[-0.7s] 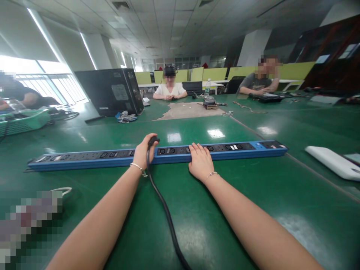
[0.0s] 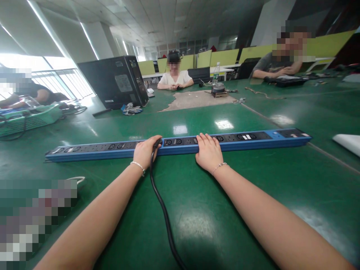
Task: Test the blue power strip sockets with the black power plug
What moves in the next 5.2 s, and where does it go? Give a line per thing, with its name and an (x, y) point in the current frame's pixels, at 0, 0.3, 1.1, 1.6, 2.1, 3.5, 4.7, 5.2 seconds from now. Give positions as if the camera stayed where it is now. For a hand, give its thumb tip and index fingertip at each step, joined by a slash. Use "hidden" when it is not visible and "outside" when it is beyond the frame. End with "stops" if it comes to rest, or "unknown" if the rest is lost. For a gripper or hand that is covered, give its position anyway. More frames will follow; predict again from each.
black power plug with cord: (157, 143) (156, 142) (126, 145) (120, 136) (155, 138) (185, 137) (187, 141) (187, 142)
left hand: (159, 144)/(162, 138) (158, 141)/(158, 135) (130, 147)/(130, 140) (128, 139)/(126, 132) (158, 141)/(158, 134) (189, 139)/(188, 132) (186, 146)/(184, 132) (186, 146)/(185, 137)

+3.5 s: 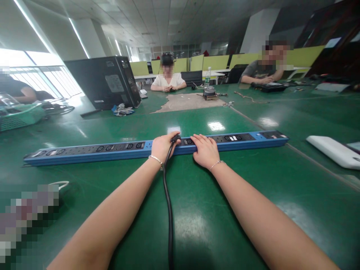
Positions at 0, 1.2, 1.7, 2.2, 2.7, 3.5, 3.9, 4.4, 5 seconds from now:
black power plug with cord: (175, 139) (177, 143) (178, 144) (193, 122) (222, 134) (250, 122) (253, 133) (252, 134) (272, 128)
left hand: (179, 141)/(178, 133) (176, 148)/(175, 134) (177, 147)/(175, 139) (182, 150)/(175, 138) stops
right hand: (197, 151)/(191, 138) (179, 147)/(176, 137) (177, 142)/(175, 137) (192, 124)/(189, 117) (220, 134)/(217, 129) (249, 125)/(252, 116) (251, 133)/(250, 128) (250, 134)/(248, 129) (274, 126)/(277, 121)

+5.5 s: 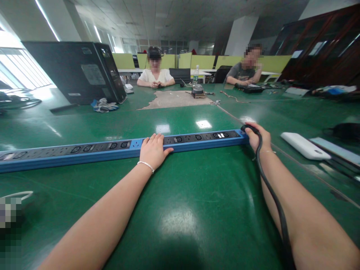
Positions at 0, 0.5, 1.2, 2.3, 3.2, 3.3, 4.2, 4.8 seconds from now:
black power plug with cord: (246, 128) (245, 131) (238, 129) (217, 128) (214, 128) (204, 128) (165, 137) (170, 142)
left hand: (172, 148)/(164, 136) (172, 148)/(165, 136) (172, 148)/(164, 137) (172, 148)/(164, 136) (172, 149)/(164, 136) (172, 149)/(164, 137) (165, 143)/(162, 135) (169, 143)/(172, 133)
right hand: (246, 129)/(245, 124) (244, 132)/(243, 127) (238, 128)/(237, 125) (217, 128)/(215, 124) (213, 129)/(211, 124) (203, 128)/(202, 123) (163, 135)/(163, 131) (173, 151)/(169, 139)

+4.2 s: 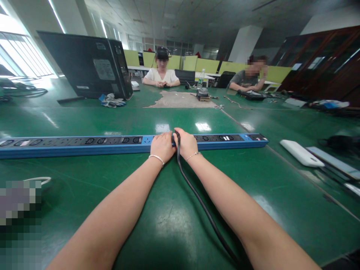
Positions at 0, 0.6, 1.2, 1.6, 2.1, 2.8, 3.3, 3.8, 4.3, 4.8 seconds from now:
black power plug with cord: (176, 136) (180, 141) (179, 139) (179, 139) (172, 126) (145, 138) (145, 140) (108, 135) (111, 140) (136, 133)
left hand: (175, 142)/(172, 133) (179, 141)/(183, 133) (180, 141)/(182, 132) (179, 140)/(182, 132) (175, 129)/(173, 121) (150, 140)/(152, 133) (151, 140)/(151, 133) (112, 136)/(112, 129) (115, 142)/(115, 134) (139, 137)/(139, 127)
right hand: (175, 133)/(174, 130) (183, 149)/(180, 138) (165, 158)/(168, 159) (169, 159)/(170, 162) (191, 141)/(188, 136) unknown

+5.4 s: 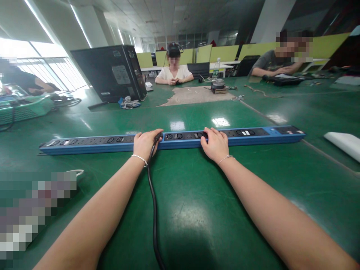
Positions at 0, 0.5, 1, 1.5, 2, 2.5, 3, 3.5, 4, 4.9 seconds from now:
black power plug with cord: (158, 137) (151, 129) (188, 131) (191, 133) (192, 136) (188, 137) (208, 115) (234, 128) (232, 133) (268, 127)
left hand: (161, 138)/(163, 131) (154, 132)/(153, 124) (191, 133)/(190, 127) (193, 133)/(193, 127) (190, 140)/(193, 129) (186, 140)/(185, 133) (192, 143)/(185, 132) stops
right hand: (203, 137)/(203, 131) (205, 137)/(204, 133) (205, 137)/(204, 133) (205, 137)/(203, 133) (197, 140)/(193, 127) (189, 136)/(185, 133) (209, 118)/(205, 111) (233, 130)/(230, 124) (230, 135)/(228, 128) (270, 129)/(269, 123)

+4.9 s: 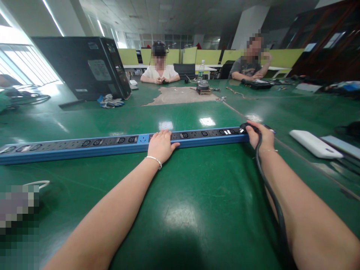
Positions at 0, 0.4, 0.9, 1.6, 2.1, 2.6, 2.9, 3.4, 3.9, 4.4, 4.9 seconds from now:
black power plug with cord: (246, 127) (243, 129) (247, 129) (252, 128) (247, 126) (244, 129) (252, 122) (218, 127) (214, 132) (220, 127) (177, 132)
left hand: (178, 143)/(171, 133) (179, 144)/(171, 133) (178, 144)/(171, 133) (178, 144)/(171, 133) (178, 144)/(171, 132) (179, 144)/(171, 133) (178, 144)/(171, 133) (178, 144)/(171, 132) (177, 144)/(171, 133) (156, 148)/(149, 135) (156, 147)/(149, 135)

